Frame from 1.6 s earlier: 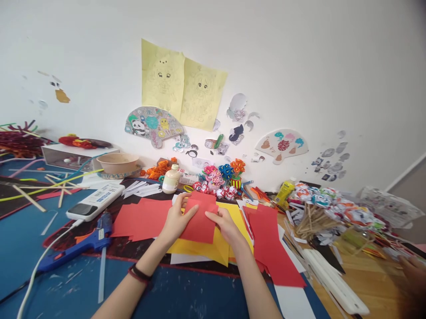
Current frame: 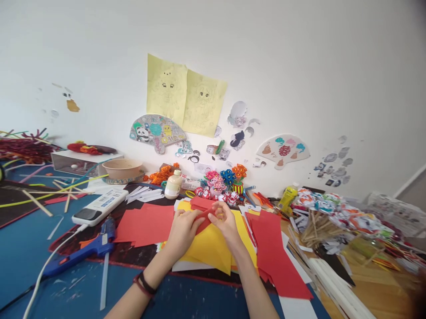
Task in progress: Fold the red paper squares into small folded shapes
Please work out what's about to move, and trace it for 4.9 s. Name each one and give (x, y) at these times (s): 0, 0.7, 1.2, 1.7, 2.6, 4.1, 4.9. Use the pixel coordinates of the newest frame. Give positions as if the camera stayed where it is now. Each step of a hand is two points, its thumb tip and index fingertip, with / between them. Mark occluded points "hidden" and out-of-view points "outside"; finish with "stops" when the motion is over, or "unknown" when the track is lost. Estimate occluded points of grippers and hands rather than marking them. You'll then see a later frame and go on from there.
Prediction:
red paper piece: (203, 221) (216, 228) (211, 219) (204, 223) (193, 216) (202, 230) (197, 244)
left hand: (203, 217)/(206, 217) (201, 230)/(201, 238) (199, 213)/(200, 220) (194, 210)/(193, 218) (179, 203)/(182, 205) (199, 215)/(199, 209) (203, 221)/(202, 224)
right hand: (209, 215)/(213, 209) (223, 210)/(226, 215) (223, 209)/(222, 213) (212, 215)/(214, 220) (204, 221)/(201, 223) (210, 215)/(207, 217) (205, 222)/(203, 224)

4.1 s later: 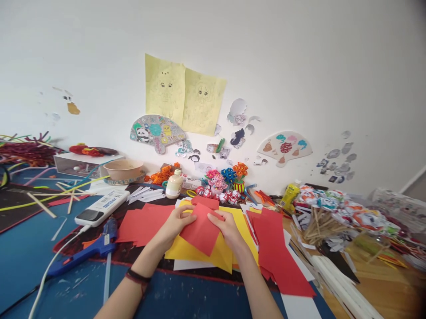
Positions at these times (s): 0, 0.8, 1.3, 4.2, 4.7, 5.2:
red paper piece: (202, 229) (198, 243) (199, 244) (206, 211) (216, 206) (212, 209)
torn red paper half: hidden hidden hidden (196, 211) (187, 207) (191, 212)
left hand: (199, 214)/(199, 208) (203, 220)/(202, 223) (204, 217)/(204, 221) (200, 215)/(197, 218) (188, 206)/(186, 217) (191, 212)/(190, 210)

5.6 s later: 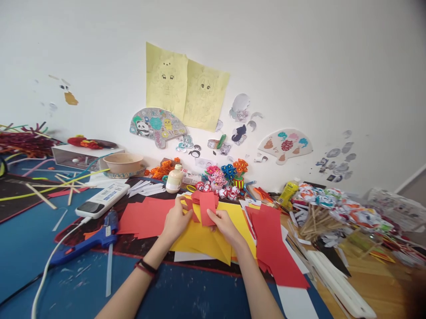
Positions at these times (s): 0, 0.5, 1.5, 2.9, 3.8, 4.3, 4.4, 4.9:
red paper piece: (208, 208) (208, 205) (202, 214) (211, 202) (206, 197) stops
torn red paper half: (191, 210) (198, 202) hidden hidden hidden hidden hidden hidden
left hand: (190, 210)/(187, 199) (194, 203)/(192, 202) (199, 207)/(196, 209) (183, 204)/(184, 205) (170, 211)/(171, 207) (173, 210)/(173, 212) (175, 214)/(171, 215) (168, 214)/(171, 211)
right hand: (209, 210)/(208, 222) (210, 210)/(210, 217) (204, 218)/(202, 230) (218, 204)/(222, 216) (215, 210)/(211, 211) (209, 216)/(204, 215) (209, 216)/(204, 216) (208, 221)/(202, 218)

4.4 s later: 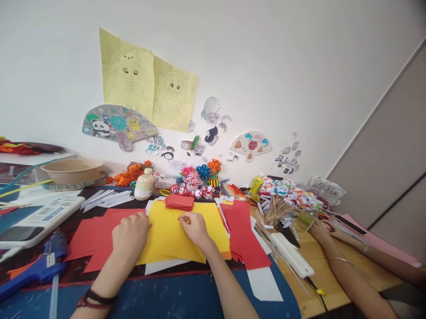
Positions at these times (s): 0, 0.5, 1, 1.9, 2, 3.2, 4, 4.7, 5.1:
red paper square: (106, 237) (107, 239) (136, 233) (185, 221) (185, 220) (163, 219) (162, 229) (157, 226) (157, 224)
left hand: (145, 224)/(140, 225) (136, 225)/(140, 222) (178, 223)/(193, 212) (183, 227)/(187, 229) (183, 226)/(185, 230) (167, 206)/(163, 201) (177, 214)/(172, 202) (176, 211)/(174, 214) (176, 212)/(172, 216)
right hand: (183, 220)/(179, 220) (183, 224)/(176, 223) (185, 208)/(177, 209) (194, 214)/(190, 208) (196, 211)/(192, 206) (179, 219)/(179, 214) (180, 216)/(180, 219) (181, 215)/(180, 222) (180, 215)/(179, 223)

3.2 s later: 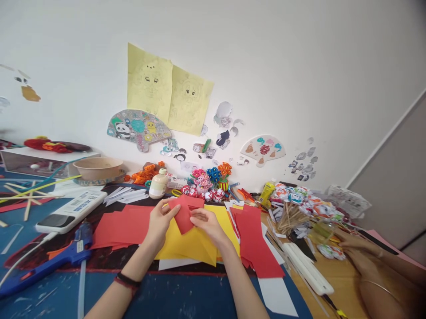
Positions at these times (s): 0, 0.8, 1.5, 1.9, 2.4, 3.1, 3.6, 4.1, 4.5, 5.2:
red paper square: (183, 215) (184, 225) (183, 224) (183, 223) (184, 224) (185, 229) (189, 229) (185, 228) (190, 222) (194, 216)
left hand: (181, 205)/(177, 199) (190, 213)/(186, 201) (191, 210)/(188, 213) (190, 211)/(186, 215) (192, 210)/(190, 214) (185, 206)/(185, 215) (189, 207)/(184, 220) (187, 208)/(179, 222) (190, 210)/(180, 224) (190, 210)/(183, 225)
right hand: (192, 218)/(192, 214) (194, 215)/(193, 219) (195, 215)/(193, 221) (194, 215)/(193, 222) (194, 215)/(193, 219) (195, 216)/(196, 224) (198, 214)/(199, 223) (197, 214)/(199, 223) (200, 211)/(201, 219) (206, 208)/(206, 216)

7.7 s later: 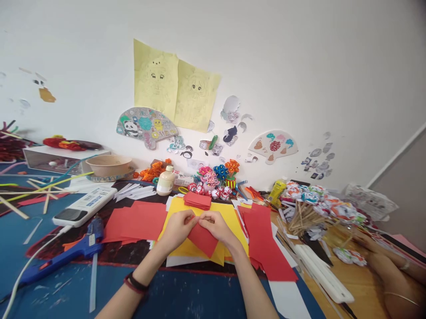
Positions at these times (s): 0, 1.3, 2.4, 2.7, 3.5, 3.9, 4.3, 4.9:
red paper square: (203, 237) (203, 211) (203, 214) (203, 217) (199, 217) (197, 229) (211, 220) (197, 236)
left hand: (198, 217)/(191, 226) (202, 214)/(201, 205) (201, 216)/(203, 218) (190, 208)/(192, 210) (197, 214)/(196, 219) (198, 215)/(199, 222) (195, 220)/(193, 229) (197, 218)/(195, 225)
right hand: (199, 220)/(199, 225) (206, 212)/(202, 203) (207, 215)/(203, 210) (209, 212)/(205, 211) (204, 211)/(205, 204) (204, 210)/(203, 216) (219, 204)/(217, 207) (201, 213)/(200, 218)

